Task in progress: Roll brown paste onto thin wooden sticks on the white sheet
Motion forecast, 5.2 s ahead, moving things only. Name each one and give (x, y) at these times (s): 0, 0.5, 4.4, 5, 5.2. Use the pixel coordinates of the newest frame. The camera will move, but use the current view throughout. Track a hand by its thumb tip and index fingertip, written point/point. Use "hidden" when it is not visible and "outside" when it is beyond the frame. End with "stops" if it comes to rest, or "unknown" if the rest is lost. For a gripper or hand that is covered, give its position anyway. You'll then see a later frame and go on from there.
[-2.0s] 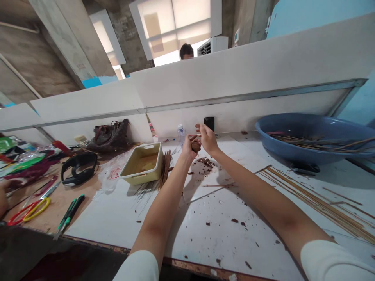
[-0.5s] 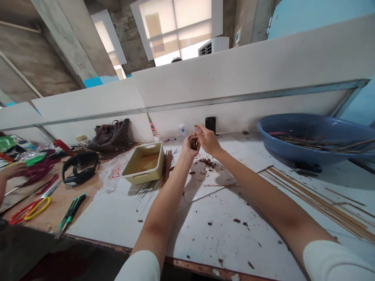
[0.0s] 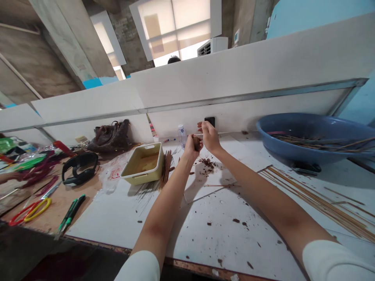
left hand: (197, 135)/(197, 136) (192, 132)/(188, 127) (201, 127)/(206, 124) (187, 128)/(192, 129) (185, 125)/(191, 138)
right hand: (203, 121)/(198, 126) (195, 128)/(188, 138) unknown

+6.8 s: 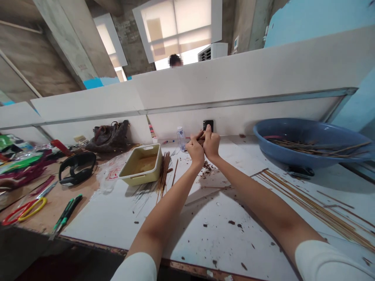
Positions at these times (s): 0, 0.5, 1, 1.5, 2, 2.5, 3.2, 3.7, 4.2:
lump of brown paste: (201, 138) (203, 138) (200, 144) (198, 146) (201, 139) (201, 144) (191, 145) (189, 145) (202, 140)
right hand: (209, 124)/(200, 141) (217, 120)/(213, 125) (213, 120)/(206, 128) (215, 120)/(207, 128) (200, 127)/(200, 134) (195, 128)/(199, 141) (199, 130)/(197, 122) (203, 127)/(195, 131) (201, 126)/(194, 132)

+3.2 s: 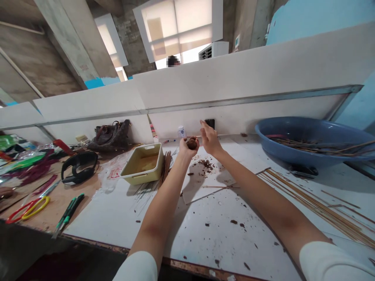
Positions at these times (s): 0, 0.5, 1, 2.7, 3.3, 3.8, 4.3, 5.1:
lump of brown paste: (192, 144) (190, 144) (203, 139) (188, 141) (193, 140) (194, 141) (196, 141) (202, 126)
left hand: (189, 137)/(191, 135) (188, 136)/(187, 140) (197, 135)/(195, 126) (183, 129)/(186, 136) (185, 128)/(190, 126) (185, 127)/(193, 126) (196, 132)/(189, 128) (207, 129)/(196, 113)
right hand: (201, 128)/(198, 121) (205, 125)/(196, 130) (203, 124)/(195, 131) (206, 118)/(198, 127) (188, 133)/(188, 128) (186, 135)/(182, 130) (202, 123)/(191, 124) (208, 107)/(193, 110)

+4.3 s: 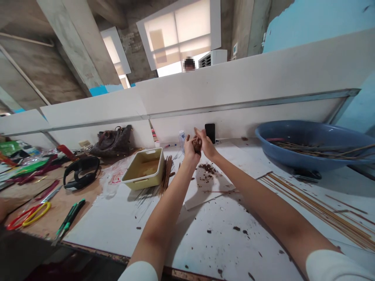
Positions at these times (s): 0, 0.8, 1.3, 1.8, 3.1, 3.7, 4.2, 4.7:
lump of brown paste: (197, 145) (203, 131) (210, 137) (212, 135) (210, 140) (202, 141) (196, 143) (193, 143)
left hand: (197, 136)/(190, 132) (208, 133)/(196, 118) (203, 119)/(199, 107) (210, 121)/(221, 121) (207, 125)/(211, 126) (213, 129)/(219, 125) (187, 127)/(195, 120) (190, 128)/(188, 143)
right hand: (203, 128)/(192, 128) (208, 113)/(194, 115) (215, 104)/(197, 102) (208, 106)/(193, 128) (213, 109)/(197, 130) (214, 111)/(193, 126) (208, 116)/(204, 115) (212, 117)/(204, 120)

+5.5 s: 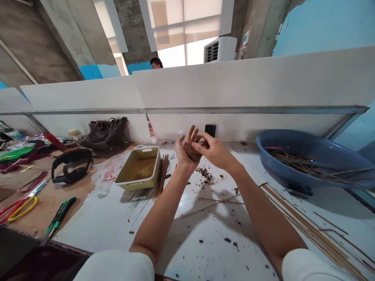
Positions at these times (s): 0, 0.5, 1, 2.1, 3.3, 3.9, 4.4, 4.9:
lump of brown paste: (193, 151) (199, 145) (199, 142) (195, 151) stops
left hand: (185, 134)/(193, 126) (178, 133)/(186, 124) (176, 131)/(190, 125) (180, 133)/(193, 125) (176, 131)/(189, 124) (179, 132)/(192, 125) (183, 130)/(196, 122) (189, 140)/(195, 131)
right hand: (192, 145)/(193, 141) (189, 149)/(195, 146) (192, 143)/(192, 137) (188, 153)/(187, 145) (186, 156)/(182, 150) (185, 153)/(182, 146) (187, 147)/(182, 139) (197, 137)/(194, 143)

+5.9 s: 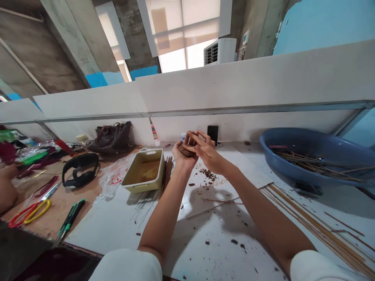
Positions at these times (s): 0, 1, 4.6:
right hand: (192, 148)/(181, 148) (201, 136)/(201, 140) unknown

